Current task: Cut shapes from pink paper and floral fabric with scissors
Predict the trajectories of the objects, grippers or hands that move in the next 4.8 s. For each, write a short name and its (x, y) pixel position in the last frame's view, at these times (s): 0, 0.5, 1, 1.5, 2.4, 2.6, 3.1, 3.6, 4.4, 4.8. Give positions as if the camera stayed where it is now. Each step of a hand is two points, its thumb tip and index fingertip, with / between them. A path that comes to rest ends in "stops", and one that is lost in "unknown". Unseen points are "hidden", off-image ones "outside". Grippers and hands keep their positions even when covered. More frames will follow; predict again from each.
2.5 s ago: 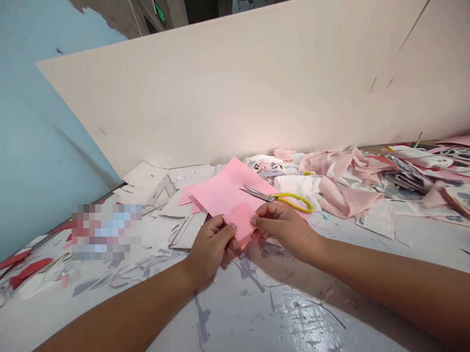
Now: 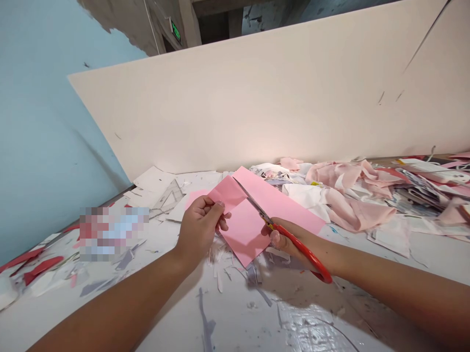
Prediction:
scissors with red and yellow handles: hidden (273, 225) (273, 223) (272, 224) (270, 226) (269, 226) (270, 226) (272, 225) (277, 213) (270, 211)
small folded pink paper piece: (228, 195) (230, 195) (230, 196) (230, 195) (230, 198) (231, 197) (232, 200) (239, 207) (241, 211) (250, 221)
left hand: (223, 204)/(221, 210) (224, 204)/(223, 212) (225, 204)/(223, 212) (225, 204)/(223, 213) (225, 206)/(221, 215) (225, 206)/(221, 215) (227, 208)/(224, 216) (233, 215)/(231, 221) (235, 217)/(233, 224) (242, 223)/(243, 226)

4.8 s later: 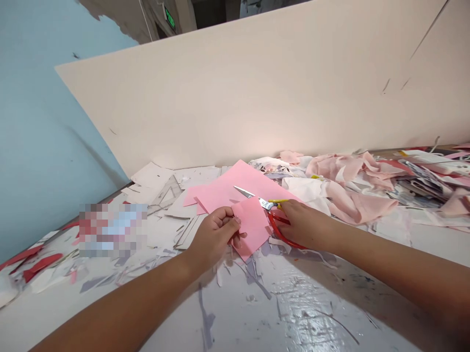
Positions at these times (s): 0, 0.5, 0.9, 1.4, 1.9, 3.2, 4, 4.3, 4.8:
scissors with red and yellow handles: (269, 205) (270, 222) stops
small folded pink paper piece: (249, 215) (253, 221) (254, 220) (249, 224) (251, 218) (256, 223) (252, 221) stops
left hand: (240, 218)/(242, 221) (242, 225)/(243, 231) (244, 227)/(239, 215) (239, 234)/(235, 215) (237, 219)/(234, 221) (247, 240)/(245, 216) (240, 222)/(228, 219) (240, 221)/(224, 210) (240, 218)/(226, 214)
right hand: (281, 223)/(288, 224) (268, 219)/(267, 220) (260, 226)/(276, 235) (259, 226)/(279, 234) (267, 210)/(275, 223) (269, 213)/(271, 216) (260, 233)/(259, 217) (261, 221)/(260, 220) (259, 218)/(261, 221)

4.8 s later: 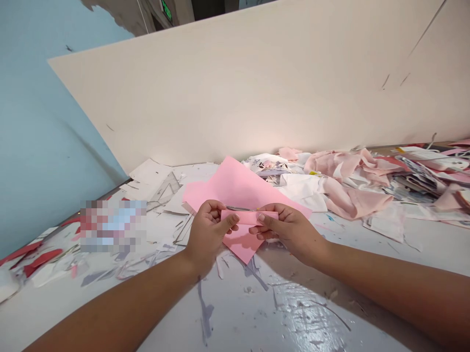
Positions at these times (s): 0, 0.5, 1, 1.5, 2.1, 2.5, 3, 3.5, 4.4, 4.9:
small folded pink paper piece: (249, 217) (249, 218) (249, 215) (251, 213) (257, 203) (272, 191) (304, 170) (300, 173) (285, 188) (266, 204)
left hand: (238, 213)/(224, 210) (237, 213)/(223, 211) (237, 212)/(223, 210) (239, 211)/(226, 209) (236, 204)/(232, 207) (243, 196)/(239, 201) (265, 177)/(257, 180) (261, 179)/(256, 184) (239, 195)/(231, 205) (226, 209)/(229, 212)
right hand: (257, 213)/(258, 216) (257, 213)/(259, 216) (257, 211)/(261, 216) (261, 207)/(263, 212) (268, 198)/(267, 199) (285, 191)/(285, 188) (325, 164)/(316, 166) (320, 169)/(313, 169) (324, 169)/(303, 185) (285, 190)/(278, 199)

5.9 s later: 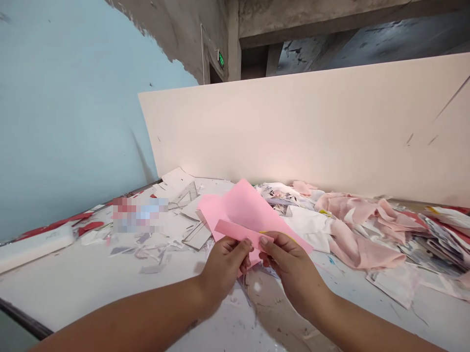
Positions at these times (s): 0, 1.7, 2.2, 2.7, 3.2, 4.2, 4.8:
small folded pink paper piece: (244, 235) (214, 209) (213, 208) stops
left hand: (251, 237)/(249, 257) (225, 218)/(220, 233) (222, 216)/(215, 230) stops

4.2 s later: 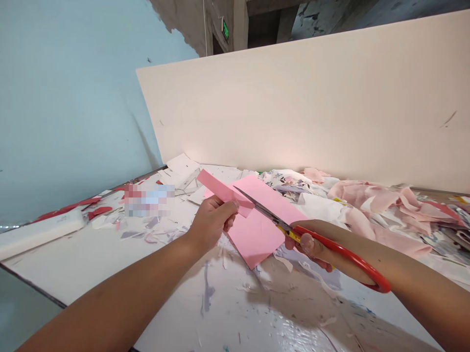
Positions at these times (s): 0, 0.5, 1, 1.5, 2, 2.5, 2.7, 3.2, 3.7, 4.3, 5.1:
scissors with red and yellow handles: (289, 229) (290, 230) (294, 211) (291, 222) (288, 227) (287, 229) (287, 229) (288, 230) (289, 231) (288, 216) (287, 248)
small folded pink paper piece: (225, 193) (225, 192) (230, 201) (222, 196) (225, 197) (227, 198) (227, 198) (226, 198) (226, 197) (227, 197) (255, 226)
left hand: (236, 204)/(229, 217) (235, 204)/(228, 216) (242, 210)/(233, 228) (237, 203)/(230, 224) (238, 206)/(233, 225) (239, 208)/(234, 225) (239, 209)/(233, 226) (240, 207)/(232, 225) (238, 206)/(231, 224) (240, 207)/(231, 224) (265, 231)/(258, 253)
right hand: (295, 233)/(297, 255) (293, 234)/(299, 255) (307, 231)/(287, 230) (304, 241)/(304, 249) (295, 246)/(317, 252) (294, 248)/(312, 257) (296, 245)/(310, 257) (292, 240)/(305, 258) (285, 248)/(317, 256) (283, 232)/(309, 237) (274, 236)/(283, 254)

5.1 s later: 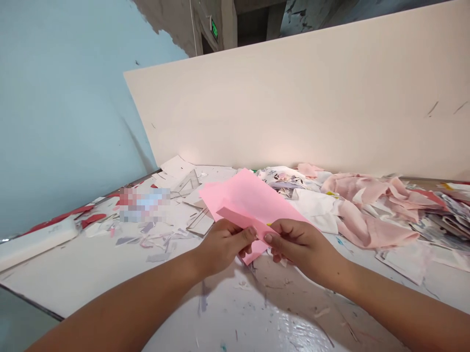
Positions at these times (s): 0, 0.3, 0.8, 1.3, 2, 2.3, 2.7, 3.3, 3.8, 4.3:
small folded pink paper piece: (248, 224) (252, 225) (256, 222) (258, 227) (260, 226) (257, 226) (256, 231) (266, 223) stops
thin pink paper sliver: hidden hidden hidden hidden hidden hidden hidden (235, 208) (256, 230) (259, 234)
left hand: (256, 229)/(251, 251) (235, 208)/(231, 224) (242, 219)/(241, 216) (249, 220)/(246, 222) (244, 219)/(244, 220) (242, 222)/(244, 223) (251, 230)/(250, 225) (246, 213)/(243, 203) (260, 234)/(253, 216) (259, 236)/(255, 221)
right hand: (266, 233)/(275, 250) (264, 235)/(279, 249) (278, 228)/(279, 233) (272, 215)/(281, 233) (274, 218)/(285, 225) (272, 225)/(269, 226) (266, 236)/(265, 228) (276, 222)/(276, 204) (264, 242)/(264, 249) (267, 244)/(275, 256)

